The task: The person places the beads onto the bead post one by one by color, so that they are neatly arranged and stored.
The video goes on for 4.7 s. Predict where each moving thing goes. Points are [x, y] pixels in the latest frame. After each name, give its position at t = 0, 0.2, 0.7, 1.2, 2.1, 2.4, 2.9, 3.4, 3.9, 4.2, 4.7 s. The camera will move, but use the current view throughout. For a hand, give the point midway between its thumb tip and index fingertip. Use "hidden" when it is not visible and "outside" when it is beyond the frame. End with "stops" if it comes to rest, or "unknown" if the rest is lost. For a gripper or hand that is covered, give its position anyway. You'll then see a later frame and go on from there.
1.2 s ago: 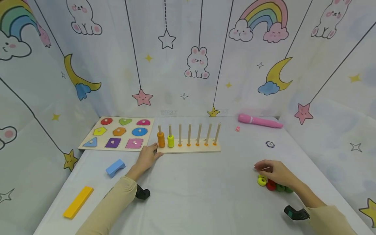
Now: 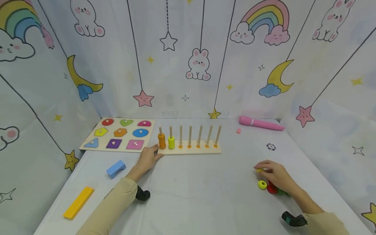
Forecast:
yellow bead: [259, 170] [249, 160] [205, 130] [176, 124] [171, 136] stops
yellow bead: [262, 185] [262, 185] [262, 185] [262, 185] [262, 185] [262, 185] [262, 185] [262, 184] [251, 173] [230, 160] [193, 130]
right hand: [258, 170] [246, 158] [204, 130] [174, 123] [171, 124] [199, 133] [245, 168] [258, 185] [249, 172] [228, 159] [191, 129]

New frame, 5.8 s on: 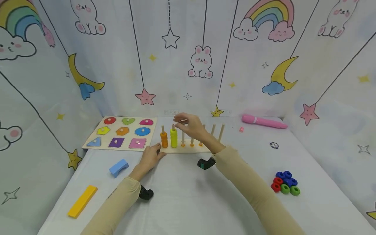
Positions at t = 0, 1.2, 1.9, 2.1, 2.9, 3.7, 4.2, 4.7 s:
blue bead: [287, 174] [287, 174] [287, 173] [282, 161] [200, 127] [185, 146] stops
right hand: [176, 122] [291, 169] [288, 170] [282, 159] [201, 124] [185, 120] [210, 128] [256, 147]

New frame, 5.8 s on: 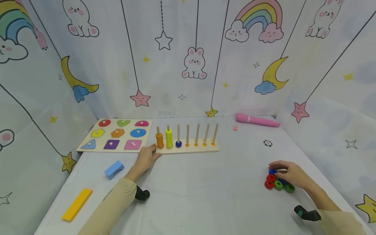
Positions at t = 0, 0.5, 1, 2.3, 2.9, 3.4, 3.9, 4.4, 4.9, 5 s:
blue bead: [273, 172] [248, 149] [196, 126] [178, 141] stops
blue bead: [282, 181] [282, 181] [282, 181] [282, 181] [282, 181] [282, 181] [281, 179] [266, 161] [225, 133] [216, 128]
right hand: [273, 170] [250, 147] [198, 124] [208, 130] [262, 152] [282, 171] [282, 175] [266, 160] [225, 132] [216, 127]

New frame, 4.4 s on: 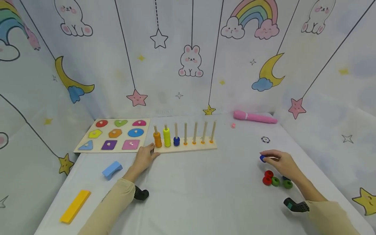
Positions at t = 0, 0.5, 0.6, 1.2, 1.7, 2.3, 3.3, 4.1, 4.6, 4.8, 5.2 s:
blue bead: [263, 158] [222, 131] [213, 126] [177, 121] [176, 136] stops
blue bead: [286, 178] [286, 178] [286, 178] [286, 178] [286, 178] [286, 178] [286, 178] [255, 149] [203, 128] [190, 121] [177, 121]
right hand: [264, 157] [222, 130] [213, 125] [176, 119] [184, 120] [231, 143] [288, 174] [257, 148] [205, 126] [192, 120] [178, 118]

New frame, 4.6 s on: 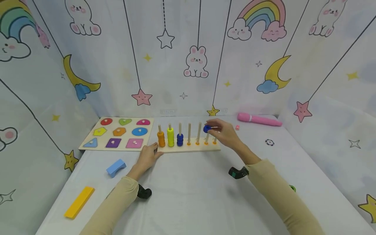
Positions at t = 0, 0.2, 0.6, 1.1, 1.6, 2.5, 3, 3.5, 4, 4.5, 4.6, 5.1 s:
blue bead: [207, 129] [195, 122] [182, 121] [180, 132] stops
red bead: [272, 177] [272, 177] [272, 177] [272, 177] [272, 177] [272, 177] [271, 174] [229, 146] [195, 124] [188, 143] stops
right hand: [209, 127] [197, 121] [182, 119] [183, 120] [215, 136] [270, 175] [270, 171] [230, 143] [196, 121] [192, 118] [197, 119] [239, 140]

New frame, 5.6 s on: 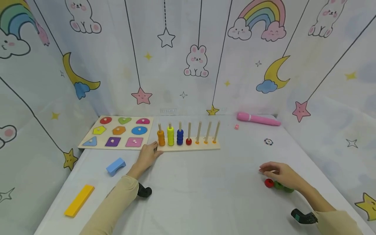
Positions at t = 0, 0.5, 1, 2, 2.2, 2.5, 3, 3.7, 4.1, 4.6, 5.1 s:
red bead: [269, 183] [269, 182] [247, 167] [191, 121] [189, 138] stops
green bead: [288, 189] [288, 189] [288, 189] [288, 189] [288, 189] [288, 189] [289, 190] [290, 191] [285, 179] [235, 150] [205, 123]
right hand: [263, 171] [268, 181] [248, 165] [190, 120] [192, 119] [208, 125] [255, 160] [288, 190] [284, 177] [235, 148] [205, 122]

